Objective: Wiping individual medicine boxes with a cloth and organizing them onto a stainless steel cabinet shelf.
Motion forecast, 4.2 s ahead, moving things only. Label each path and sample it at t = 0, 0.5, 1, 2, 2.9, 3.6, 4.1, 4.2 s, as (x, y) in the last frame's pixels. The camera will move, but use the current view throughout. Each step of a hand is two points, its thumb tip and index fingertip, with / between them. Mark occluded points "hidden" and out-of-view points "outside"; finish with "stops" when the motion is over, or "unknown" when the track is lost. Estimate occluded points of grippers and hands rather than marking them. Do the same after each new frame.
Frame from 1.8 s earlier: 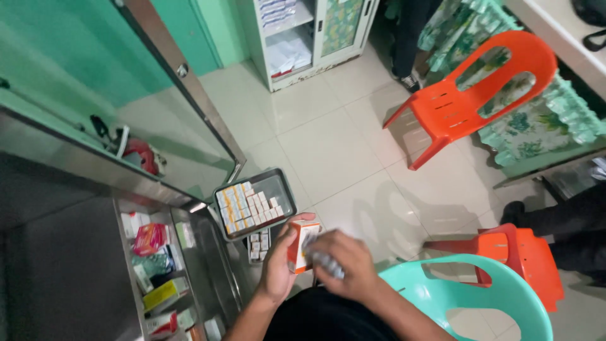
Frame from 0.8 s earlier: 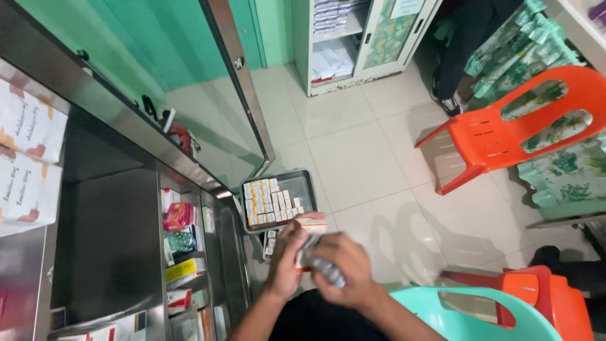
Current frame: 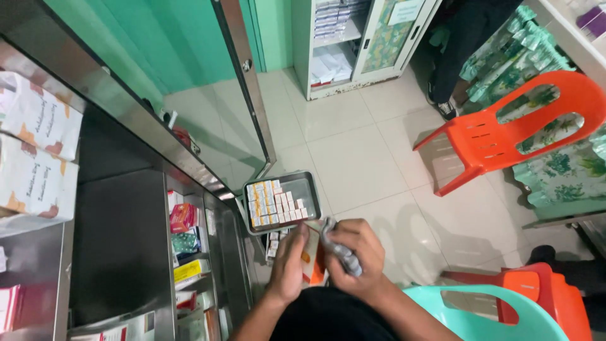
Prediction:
grey checked cloth: (341, 251) (332, 225) (303, 241) (325, 234) (314, 245) (357, 255) (312, 245) (306, 245)
orange and white medicine box: (312, 256) (295, 229) (286, 252) (289, 238) (294, 252) (330, 256) (281, 252) (273, 252)
left hand: (301, 231)/(316, 238) (297, 240)/(291, 217) (304, 239)/(300, 224) (297, 247)/(285, 226) (310, 246)/(302, 229) (344, 259)/(345, 246) (294, 253)/(290, 236) (285, 253)/(281, 236)
right hand: (331, 250)/(327, 238) (328, 229)/(317, 220) (306, 267)/(294, 251) (320, 239)/(311, 222) (327, 256)/(308, 242) (360, 275)/(353, 254) (312, 248)/(299, 239) (308, 245)/(293, 237)

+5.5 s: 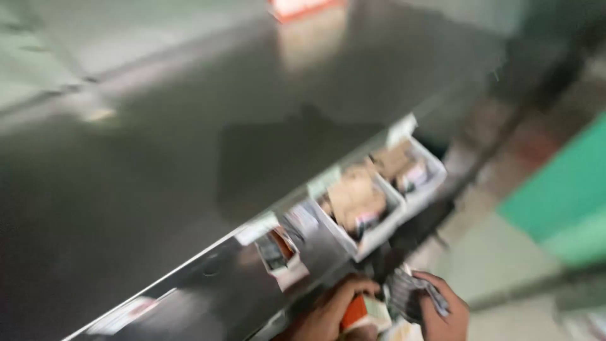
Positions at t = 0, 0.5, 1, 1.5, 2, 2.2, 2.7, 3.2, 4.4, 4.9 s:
grey checked cloth: (413, 294) (399, 124) (385, 115) (381, 120) (369, 109) (371, 105) (367, 108) (370, 108) (498, 232) outside
orange and white medicine box: (365, 314) (271, 145) outside outside outside outside outside outside (488, 61) hidden
left hand: (372, 325)/(377, 287) (215, 170)/(216, 117) outside outside outside outside outside outside unknown
right hand: (422, 293)/(412, 276) (411, 118)/(419, 88) (395, 115)/(385, 80) (387, 121)/(381, 81) (373, 108)/(366, 72) (375, 99)/(367, 69) (375, 102)/(365, 75) (377, 104)/(367, 74) (524, 236)/(500, 193) outside

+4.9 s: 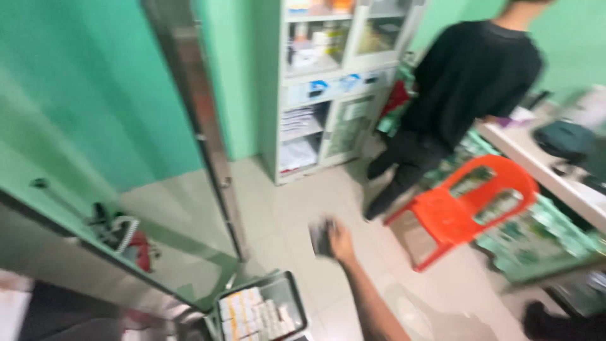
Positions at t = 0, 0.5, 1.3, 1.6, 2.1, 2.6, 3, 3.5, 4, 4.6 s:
grey checked cloth: (322, 239) (346, 296) outside outside outside outside outside outside outside outside
orange and white medicine box: hidden hidden (295, 288) (304, 297) (291, 292) (292, 340) outside outside outside outside
right hand: (328, 222)/(318, 209) (382, 339)/(376, 329) outside outside outside outside outside outside outside outside

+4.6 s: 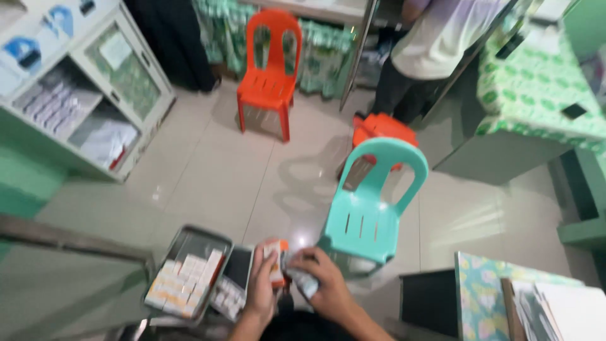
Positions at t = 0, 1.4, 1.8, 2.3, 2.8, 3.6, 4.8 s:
grey checked cloth: (301, 278) (296, 269) (287, 274) (300, 265) (313, 257) (320, 248) (305, 238)
orange and white medicine box: (275, 262) (272, 260) (266, 260) (278, 255) (294, 247) (297, 239) (289, 230)
left hand: (275, 255)/(277, 246) (265, 248)/(268, 238) (263, 248)/(268, 239) (271, 247)/(274, 235) (286, 236)/(287, 225) (291, 227)/(292, 217) (283, 220)/(288, 213)
right hand: (294, 280)/(286, 269) (289, 277)/(282, 262) (283, 277)/(273, 262) (295, 269)/(285, 258) (307, 257)/(300, 247) (312, 248)/(304, 236) (300, 241)/(291, 229)

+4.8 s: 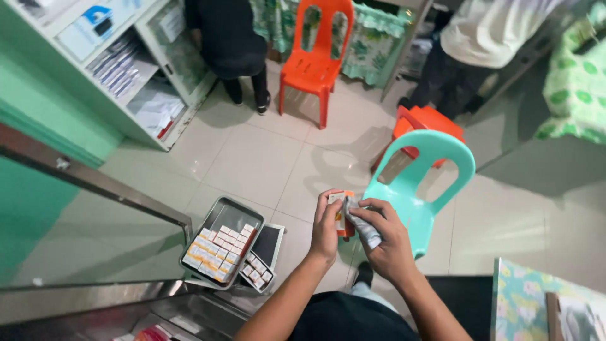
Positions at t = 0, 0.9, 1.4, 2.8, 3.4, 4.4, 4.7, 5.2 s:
grey checked cloth: (364, 224) (359, 235) (387, 223) (392, 248) (389, 269) (390, 253) (389, 253) (392, 243)
orange and white medicine box: (342, 214) (328, 218) (368, 236) (368, 253) (362, 238) (362, 251) (363, 245) (361, 239)
left hand: (337, 203)/(341, 196) (320, 212)/(319, 204) (358, 224)/(359, 213) (360, 238)/(362, 224) (356, 233)/(359, 222) (352, 231)/(369, 231) (358, 230)/(367, 220) (352, 223)/(357, 213)
right hand: (358, 226)/(350, 212) (353, 237)/(343, 229) (381, 225)/(372, 215) (382, 249)/(376, 240) (384, 275)/(375, 261) (384, 260)/(375, 246) (383, 258)/(376, 246) (385, 249)/(377, 237)

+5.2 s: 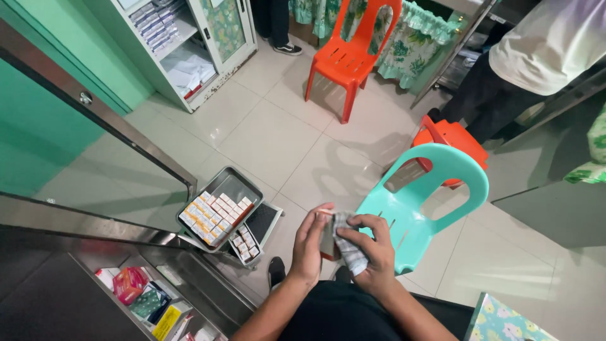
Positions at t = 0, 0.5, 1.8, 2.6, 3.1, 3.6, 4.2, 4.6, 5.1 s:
grey checked cloth: (349, 244) (341, 268) (337, 263) (338, 263) (353, 252) (360, 243) (400, 241) (432, 242) (467, 248)
orange and white medicine box: (328, 235) (320, 230) (321, 237) (326, 240) (330, 234) (332, 242) (363, 231) (385, 238) (409, 240)
left hand: (322, 217)/(332, 209) (320, 219)/(328, 210) (307, 221)/(328, 216) (315, 224)/(333, 218) (332, 235)/(340, 221) (337, 237)/(338, 223) (363, 233)/(364, 220) (390, 233)/(390, 221) (415, 235)/(415, 224)
right hand: (341, 248)/(337, 235) (335, 266)/(330, 253) (330, 267)/(327, 253) (332, 271)/(328, 254) (348, 256)/(344, 241) (353, 239)/(349, 234) (394, 235)/(389, 230) (427, 236)/(419, 230) (460, 242)/(451, 235)

